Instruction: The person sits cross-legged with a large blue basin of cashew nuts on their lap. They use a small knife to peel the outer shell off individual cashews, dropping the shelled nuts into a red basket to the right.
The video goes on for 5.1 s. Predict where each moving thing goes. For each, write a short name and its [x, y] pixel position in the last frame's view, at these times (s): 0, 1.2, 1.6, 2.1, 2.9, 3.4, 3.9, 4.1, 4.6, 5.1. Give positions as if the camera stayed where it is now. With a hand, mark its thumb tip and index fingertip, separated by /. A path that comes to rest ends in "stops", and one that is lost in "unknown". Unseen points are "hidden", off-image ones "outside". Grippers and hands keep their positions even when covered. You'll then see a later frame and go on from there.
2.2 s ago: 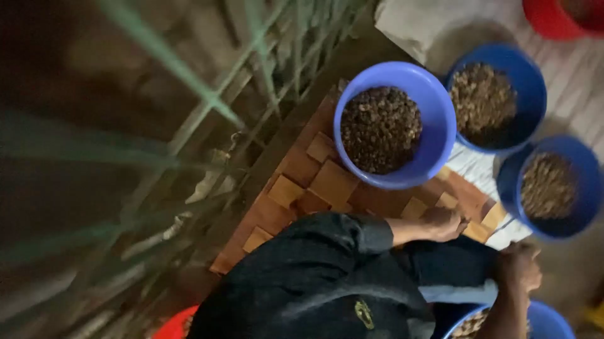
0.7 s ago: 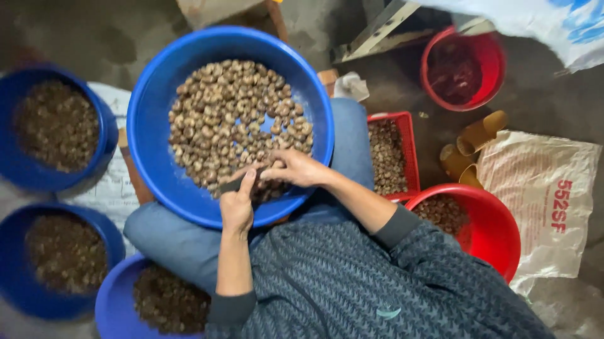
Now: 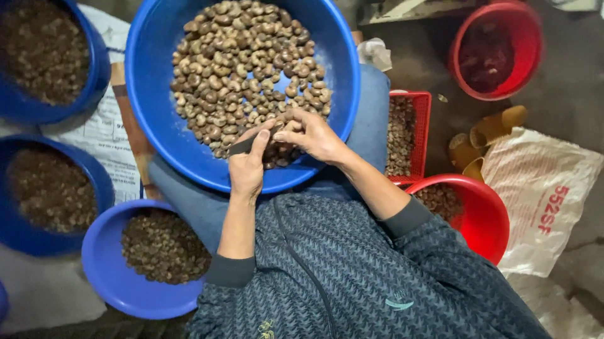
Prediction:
small dark knife: [245, 145] [246, 155] [244, 160] [245, 138] [235, 127] [237, 131] [232, 132] [224, 139] stops
cashew nut: [275, 132] [278, 146] [277, 145] [279, 113] hidden hidden hidden hidden hidden hidden
left hand: [266, 132]/[269, 126] [269, 142]/[272, 139] [271, 144]/[275, 139] [266, 121]/[267, 112] [255, 113]/[259, 107] [251, 118]/[249, 106] [243, 115]/[245, 106] [243, 115]/[245, 104] [246, 122]/[248, 112] [246, 120]/[248, 110]
right hand: [280, 137]/[279, 121] [282, 148]/[276, 147] [284, 143]/[277, 141] [288, 110]/[278, 107] [401, 121]/[409, 123] [312, 72]/[309, 56] [279, 96]/[288, 88] [263, 110]/[259, 109] [266, 112]/[262, 110] [263, 115]/[264, 108]

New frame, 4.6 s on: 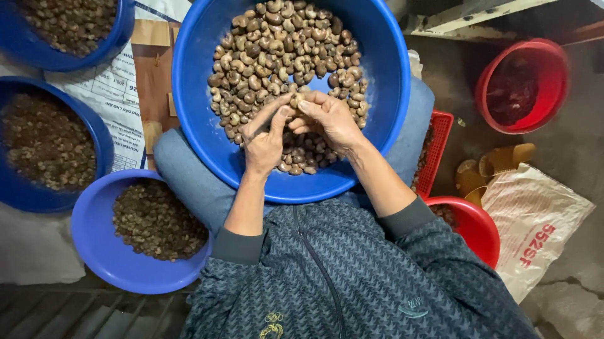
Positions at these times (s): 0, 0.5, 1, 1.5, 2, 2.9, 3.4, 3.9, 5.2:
small dark knife: [265, 124] [263, 127] [264, 122] [271, 119] [270, 121] [265, 121] [253, 119] [252, 118] [261, 127]
cashew nut: [295, 101] [298, 100] [297, 107] [304, 103] [304, 105] [304, 107] [339, 100] [433, 143] hidden
left hand: [286, 110]/[290, 100] [288, 108]/[292, 98] [291, 107]/[295, 102] [296, 105]/[302, 99] [298, 108]/[301, 101] [293, 107]/[301, 102] [276, 104]/[283, 99] [272, 103]/[278, 97] [285, 108]/[289, 100]
right hand: [304, 103]/[298, 100] [300, 105]/[301, 98] [299, 110]/[298, 90] [303, 108]/[305, 84] [303, 111]/[304, 85] [299, 113]/[306, 94] [335, 106]/[344, 88] [424, 146]/[434, 139] [299, 103]/[296, 95]

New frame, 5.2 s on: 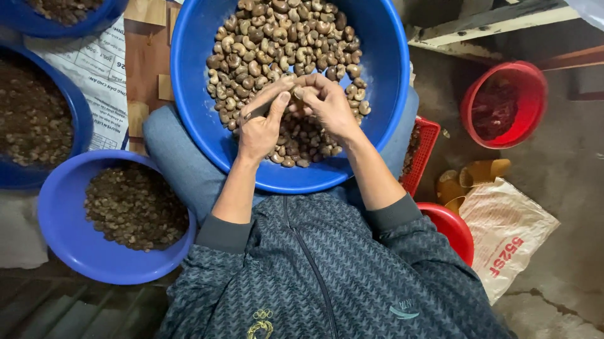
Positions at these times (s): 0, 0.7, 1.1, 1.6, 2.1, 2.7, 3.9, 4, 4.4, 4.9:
right hand: [300, 90]/[297, 83] [295, 100]/[298, 86] [295, 98]/[299, 84] [308, 88]/[307, 79] [304, 93]/[307, 80] [298, 96]/[301, 82] [302, 94]/[298, 75] [303, 96]/[298, 76] [306, 93]/[301, 74] [297, 103]/[298, 77]

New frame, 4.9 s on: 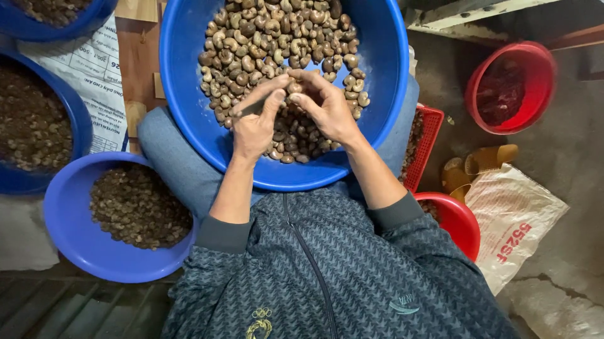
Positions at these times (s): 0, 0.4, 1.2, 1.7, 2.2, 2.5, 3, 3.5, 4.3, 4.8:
small dark knife: [254, 107] [256, 103] [269, 104] [265, 101] [260, 110] [257, 110] [261, 108] [264, 106] [266, 105] [254, 113]
cashew nut: [294, 89] [435, 94] hidden hidden hidden hidden hidden hidden hidden hidden
cashew nut: hidden hidden hidden [314, 85] [303, 87] [304, 87] [303, 82] [300, 93] [299, 91] [290, 95]
left hand: [284, 90]/[289, 82] [276, 90]/[277, 79] [281, 94]/[281, 82] [284, 90]/[287, 82] [289, 94]/[295, 83] [290, 94]/[296, 84] [297, 93]/[302, 85] [294, 91]/[301, 83] [295, 94]/[300, 86] [279, 98]/[284, 85]
right hand: [292, 97]/[292, 71] [430, 100]/[443, 83] [341, 69]/[347, 57] [312, 86]/[316, 76] [307, 90]/[303, 70] [310, 87]/[303, 72] [305, 88]/[303, 66] [302, 98]/[298, 74] [299, 98]/[303, 76] [301, 95]/[296, 88]

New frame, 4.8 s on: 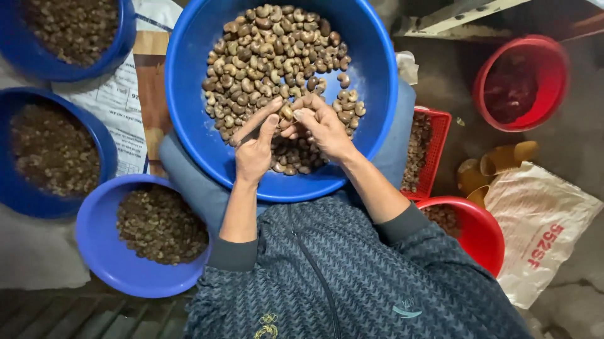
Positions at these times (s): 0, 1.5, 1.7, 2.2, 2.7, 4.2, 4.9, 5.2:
cashew nut: [288, 112] [286, 123] [287, 122] [290, 115] [293, 112] [285, 119] [290, 116] [398, 101]
right hand: [298, 111]/[294, 105] [292, 126]/[293, 104] [291, 125]/[295, 104] [297, 115]/[292, 104] [299, 116]/[295, 103] [284, 121]/[289, 106] [286, 124]/[291, 106] [393, 106]/[408, 92]

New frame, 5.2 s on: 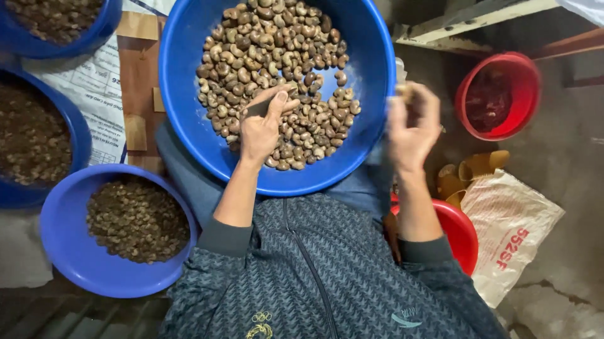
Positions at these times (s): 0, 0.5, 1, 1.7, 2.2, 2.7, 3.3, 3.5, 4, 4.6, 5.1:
small dark knife: [260, 108] [267, 107] [272, 91] [275, 81] [278, 72] [266, 74] [264, 82] [265, 81] [262, 84] [256, 80] [261, 83]
cashew nut: [401, 91] [416, 145] hidden hidden hidden hidden hidden hidden hidden hidden hidden
cashew nut: hidden hidden hidden hidden hidden [305, 69] [296, 70] [298, 71] [296, 73] stops
left hand: [281, 96]/[288, 90] [288, 97]/[293, 91] [295, 84]/[297, 77] [290, 71]/[296, 66] [294, 70]/[301, 63] [293, 65]/[297, 60] [294, 70]/[301, 63] [296, 72]/[303, 65] [296, 74]/[300, 66] [282, 69]/[288, 64] [289, 72]/[295, 66]
right hand: [395, 96]/[411, 83] [406, 142]/[416, 139] [409, 146]/[421, 141] [319, 81]/[323, 71] [317, 85]/[320, 65] [306, 75]/[313, 63] [306, 72]/[304, 62] [305, 75]/[302, 59] [303, 79]/[302, 61] [299, 83]/[299, 66] [298, 86]/[302, 66]

